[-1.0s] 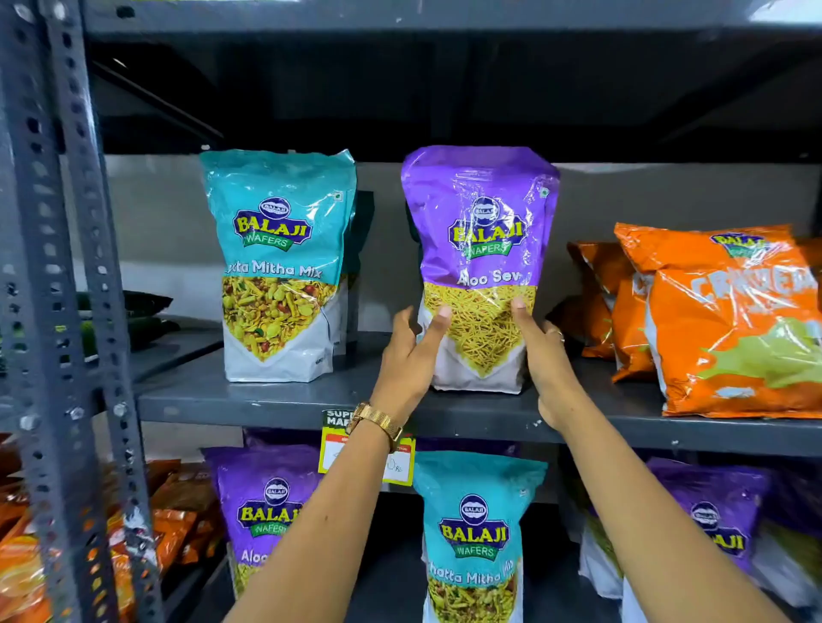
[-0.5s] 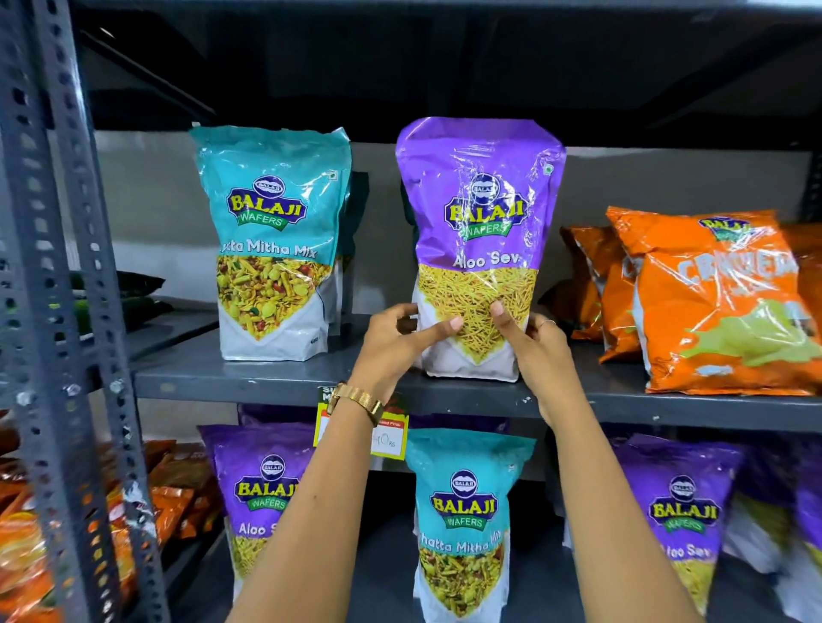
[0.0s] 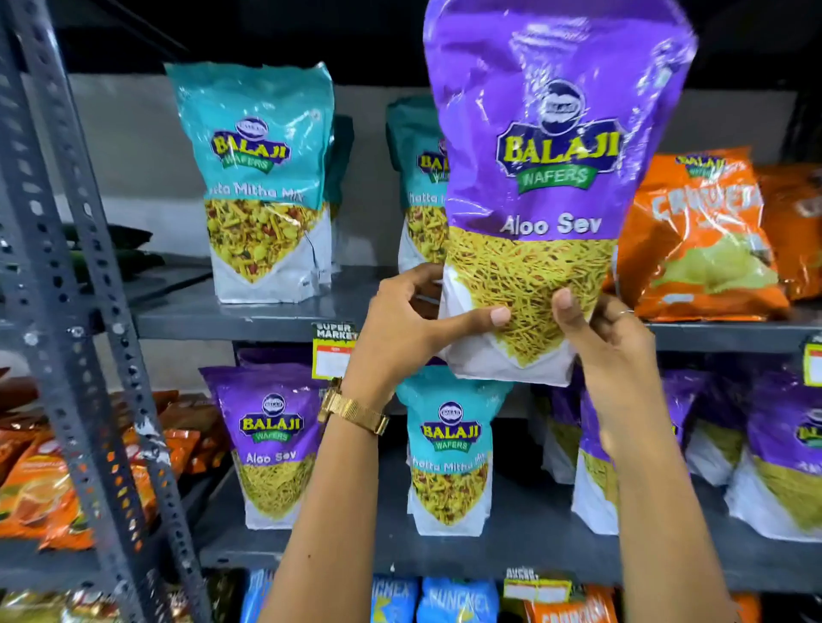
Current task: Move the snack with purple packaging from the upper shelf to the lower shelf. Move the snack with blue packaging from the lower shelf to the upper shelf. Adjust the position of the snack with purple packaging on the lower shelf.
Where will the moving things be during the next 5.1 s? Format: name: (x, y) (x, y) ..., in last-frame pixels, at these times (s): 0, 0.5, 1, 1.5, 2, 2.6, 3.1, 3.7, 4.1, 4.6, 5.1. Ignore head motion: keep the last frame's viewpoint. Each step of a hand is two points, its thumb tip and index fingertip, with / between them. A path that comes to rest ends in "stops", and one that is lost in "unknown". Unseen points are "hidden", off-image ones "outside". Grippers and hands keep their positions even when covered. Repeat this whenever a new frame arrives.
purple Balaji Aloo Sev pouch: (542, 199) (609, 452) (572, 449) (556, 445) stops
teal-blue Balaji Khatta Mitha Mix pouch: (450, 450) (450, 450) (450, 450) (450, 450) (447, 446) (448, 484) (531, 366) (446, 165) (447, 189) (443, 229) (443, 229)
left hand: (499, 317)/(475, 287) (561, 530)/(546, 473) (544, 529)/(527, 485) (506, 521)/(520, 513) (450, 498)/(414, 462) (436, 557)/(408, 516) (488, 496)/(456, 414) (437, 250)/(422, 220) (439, 253)/(422, 234) (434, 233)/(384, 192) (502, 446)/(487, 424)
right hand: (556, 303)/(547, 286) (599, 527)/(615, 486) (566, 519)/(581, 499) (560, 520)/(569, 517) (457, 484)/(471, 465) (449, 545)/(471, 519) (520, 484)/(564, 451) (463, 223)/(488, 226) (460, 234)/(481, 238) (475, 240)/(496, 227) (571, 451)/(597, 445)

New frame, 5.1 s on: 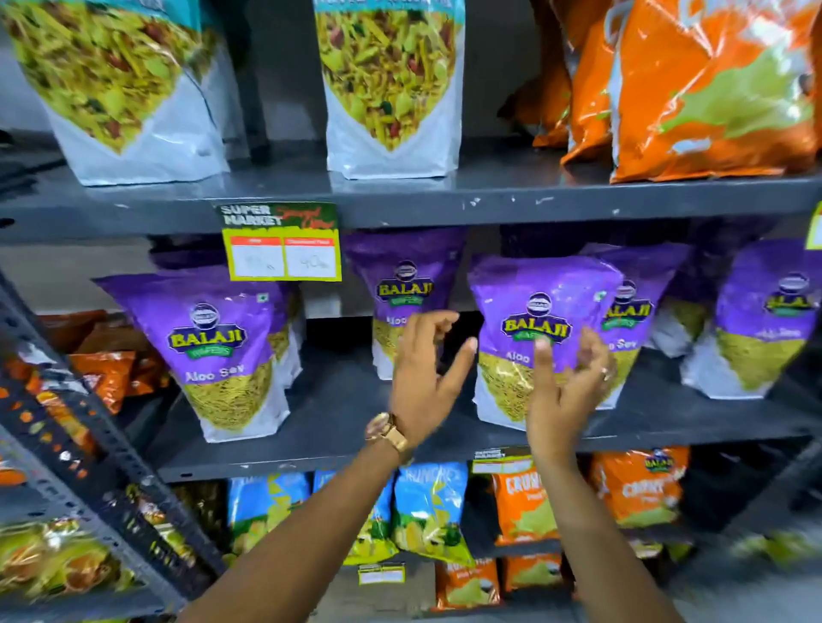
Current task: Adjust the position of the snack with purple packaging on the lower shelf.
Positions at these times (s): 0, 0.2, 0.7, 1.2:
purple Balaji Aloo Sev pouch: (532, 344) (534, 344) (467, 354) (416, 341)
left hand: (472, 340)/(455, 317) (530, 379)/(469, 349) (462, 396)/(433, 372) (412, 384)/(388, 381)
right hand: (548, 339)/(574, 330) (533, 383)/(565, 383) (477, 412)/(488, 391) (423, 386)/(441, 373)

